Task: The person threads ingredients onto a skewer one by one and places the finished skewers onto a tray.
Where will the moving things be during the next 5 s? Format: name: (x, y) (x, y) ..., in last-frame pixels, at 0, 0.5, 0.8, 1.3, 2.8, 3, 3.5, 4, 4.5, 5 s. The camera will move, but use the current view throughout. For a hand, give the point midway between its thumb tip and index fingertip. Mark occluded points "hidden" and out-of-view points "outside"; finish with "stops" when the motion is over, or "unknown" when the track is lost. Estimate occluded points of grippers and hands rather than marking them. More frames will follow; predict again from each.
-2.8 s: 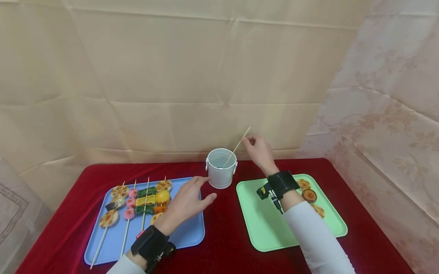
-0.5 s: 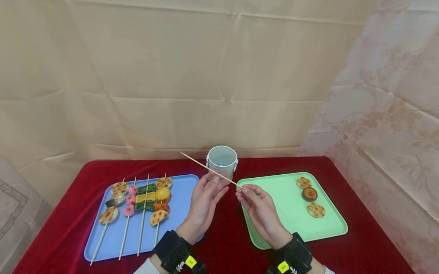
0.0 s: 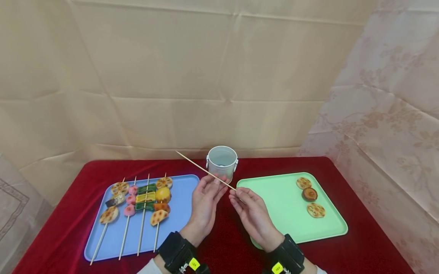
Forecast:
thin bamboo skewer stick: (208, 171) (204, 171) (196, 168) (186, 166) (189, 175) (190, 175) (201, 177) (211, 184) (216, 189) (218, 190)
lotus root slice: (304, 183) (304, 183) (304, 183) (304, 183) (299, 180) (300, 179) (290, 170) (272, 163) (261, 162) (256, 163)
left hand: (219, 177) (209, 174) (200, 172) (187, 171) (188, 181) (188, 181) (198, 185) (207, 191) (209, 195) (211, 196)
right hand: (237, 190) (249, 189) (277, 177) (302, 174) (300, 179) (301, 176) (292, 167) (275, 159) (265, 158) (261, 159)

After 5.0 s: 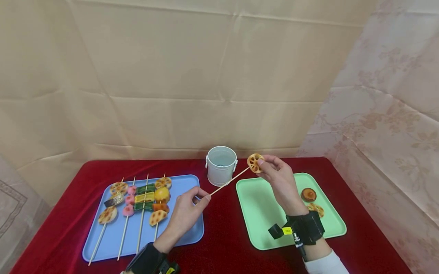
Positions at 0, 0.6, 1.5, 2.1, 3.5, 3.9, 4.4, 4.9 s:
lotus root slice: (256, 163) (246, 170) (228, 188) (225, 190) (218, 191) stops
left hand: (210, 197) (214, 197) (221, 198) (220, 197) (213, 198) stops
right hand: (260, 160) (252, 167) (232, 183) (234, 181) (305, 188) (304, 192) (305, 193) (302, 185)

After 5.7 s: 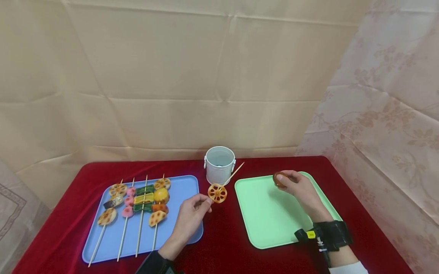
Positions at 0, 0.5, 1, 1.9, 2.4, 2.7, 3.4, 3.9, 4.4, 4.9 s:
thin bamboo skewer stick: (217, 193) (218, 196) (221, 201) (223, 202) (223, 203) (223, 202) (222, 202) (223, 202) (223, 203) (219, 200)
lotus root slice: (217, 193) (218, 197) (222, 202) (223, 204) (223, 203) (223, 204) (222, 202) (223, 203) (222, 205) (218, 201)
round brown mushroom cap: (280, 179) (264, 179) (256, 175) (253, 175) (248, 178) (245, 179) (239, 184) (233, 189) (233, 191) (229, 189)
left hand: (213, 201) (214, 203) (216, 209) (217, 211) (217, 211) (217, 211) (216, 211) (218, 211) (217, 211) (213, 209)
right hand: (279, 176) (264, 174) (258, 171) (255, 172) (250, 175) (248, 177) (240, 183) (234, 188) (233, 189) (255, 182)

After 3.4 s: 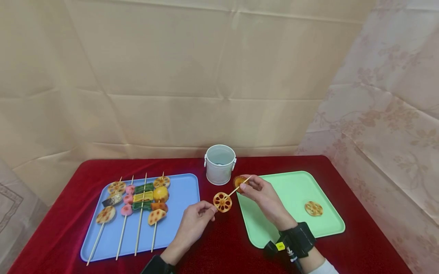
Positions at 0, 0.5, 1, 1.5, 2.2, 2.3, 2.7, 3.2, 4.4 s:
thin bamboo skewer stick: (222, 201) (223, 201) (223, 203) (219, 199) (212, 195) stops
lotus root slice: (222, 202) (223, 202) (222, 204) (218, 200) (211, 197) stops
round brown mushroom cap: (240, 183) (234, 188) (233, 190) (229, 188) (222, 184) stops
left hand: (216, 210) (218, 210) (218, 210) (213, 208) (207, 204) stops
right hand: (240, 183) (235, 187) (234, 188) (256, 181) (300, 183) (304, 185) (313, 198) (312, 205) (306, 199)

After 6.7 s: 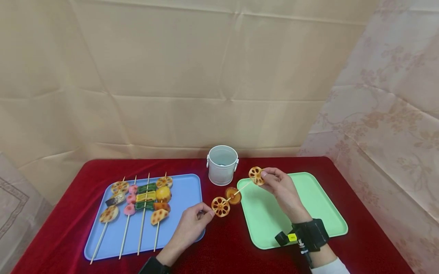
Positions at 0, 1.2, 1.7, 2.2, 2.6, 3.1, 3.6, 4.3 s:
thin bamboo skewer stick: (222, 205) (221, 204) (219, 203) (220, 204) (219, 205) (218, 207) (216, 207) (194, 202)
lotus root slice: (220, 206) (219, 205) (218, 204) (219, 205) (219, 206) (217, 209) (215, 208) (195, 200)
round brown mushroom cap: (233, 196) (232, 194) (231, 194) (231, 194) (231, 195) (230, 197) (227, 196) (201, 184)
lotus root slice: (257, 176) (243, 184) (242, 184) (243, 184) (243, 186) (241, 187) (237, 185) (206, 170)
left hand: (215, 213) (214, 212) (212, 211) (212, 214) (212, 213) (212, 217) (209, 217) (193, 212)
right hand: (263, 172) (251, 180) stops

